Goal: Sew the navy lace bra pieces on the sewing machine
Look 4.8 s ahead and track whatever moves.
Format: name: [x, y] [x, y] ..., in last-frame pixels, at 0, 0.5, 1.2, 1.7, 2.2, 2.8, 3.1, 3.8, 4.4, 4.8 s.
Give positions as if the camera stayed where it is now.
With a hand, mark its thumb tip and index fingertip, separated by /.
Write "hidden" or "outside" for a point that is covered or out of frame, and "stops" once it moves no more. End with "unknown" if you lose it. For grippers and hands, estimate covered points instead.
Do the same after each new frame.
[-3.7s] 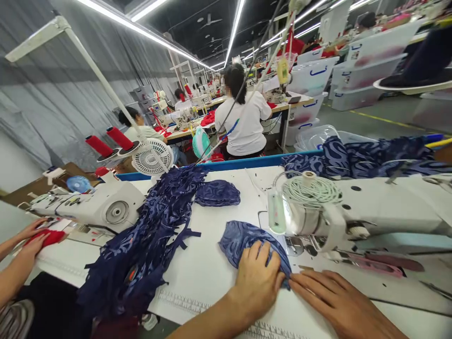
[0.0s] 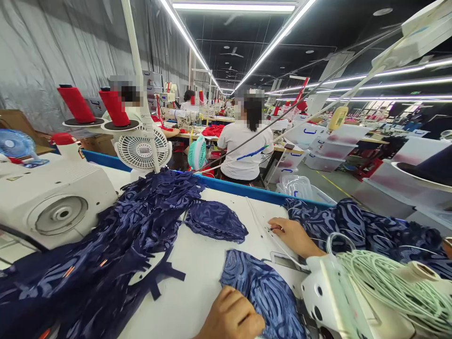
navy lace bra cup piece: [263, 287] [266, 292] [278, 310] [278, 310] [278, 310] [265, 292] [261, 291] [264, 293] [272, 300] [265, 293]
small navy strap loop: [270, 229] hidden hidden outside outside outside outside outside hidden hidden
left hand: [247, 307]/[255, 326] [250, 320]/[265, 330] outside outside outside [307, 338]/outside [297, 336]/outside [309, 338]/outside outside outside

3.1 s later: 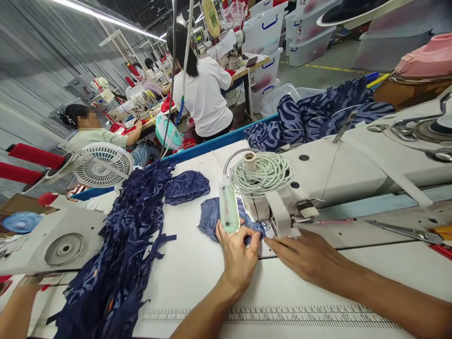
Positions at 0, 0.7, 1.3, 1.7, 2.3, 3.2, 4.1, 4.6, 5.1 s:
navy lace bra cup piece: [222, 219] [221, 220] [225, 221] [222, 220] [221, 220] [218, 213] stops
left hand: [251, 232]/[257, 239] [254, 230]/[260, 233] [253, 241]/[264, 235] [249, 242]/[262, 235] [255, 243]/[261, 236] [247, 233]/[258, 226] [242, 232]/[255, 225] [242, 233]/[256, 228] [246, 235]/[258, 230]
right hand: [281, 247]/[264, 241] [282, 241]/[267, 235] [283, 240]/[268, 237] [283, 240]/[268, 237] [281, 242]/[264, 234] [289, 237]/[271, 235] unknown

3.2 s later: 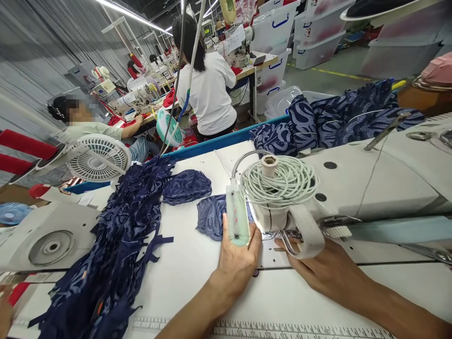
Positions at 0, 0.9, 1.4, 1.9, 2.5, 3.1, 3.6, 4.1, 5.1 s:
navy lace bra cup piece: [219, 217] [217, 216] [216, 216] [217, 219] [216, 218] [216, 218] [215, 219] [216, 220] [232, 290]
left hand: [249, 240]/[262, 233] [244, 239]/[259, 232] [244, 240]/[260, 235] [249, 242]/[261, 237] [246, 239]/[260, 232] [244, 244]/[262, 235] [242, 231]/[249, 234] [241, 231]/[250, 232] [258, 286]/[253, 287]

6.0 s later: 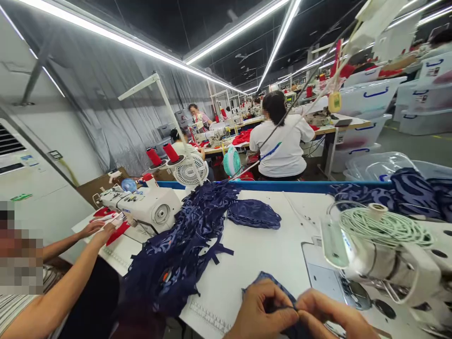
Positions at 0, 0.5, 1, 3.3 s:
navy lace bra cup piece: [272, 295] [250, 304] [286, 327] outside
navy lace bra cup piece: [254, 214] [250, 213] outside outside
left hand: [298, 314]/[291, 313] [252, 292]/[251, 296] [315, 329]/[317, 331] outside

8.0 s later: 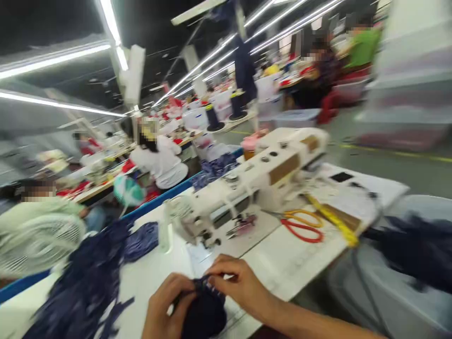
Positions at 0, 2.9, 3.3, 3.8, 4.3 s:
navy lace bra cup piece: [198, 297] [193, 287] [181, 296] stops
navy lace bra cup piece: [206, 311] [216, 307] [210, 315] stops
right hand: [205, 280]/[203, 281] [209, 284]/[212, 286] [205, 286]/[206, 289] [207, 288]/[206, 287] [207, 285]/[204, 291]

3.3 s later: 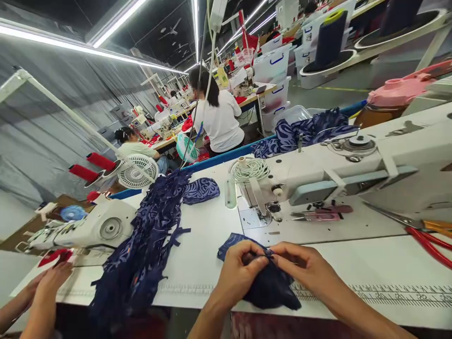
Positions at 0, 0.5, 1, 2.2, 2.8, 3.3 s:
navy lace bra cup piece: [270, 282] [270, 283] [269, 285] [251, 265] [252, 261] [253, 260]
left hand: [270, 260]/[264, 261] [266, 256]/[263, 258] [265, 256]/[260, 251] [256, 228]/[259, 231] [255, 224]/[259, 223] [255, 225]/[259, 221]
right hand: [269, 256]/[265, 258] [270, 258]/[264, 255] [271, 257]/[265, 259] [263, 224]/[269, 232] [277, 236]/[266, 240] [277, 236]/[267, 240]

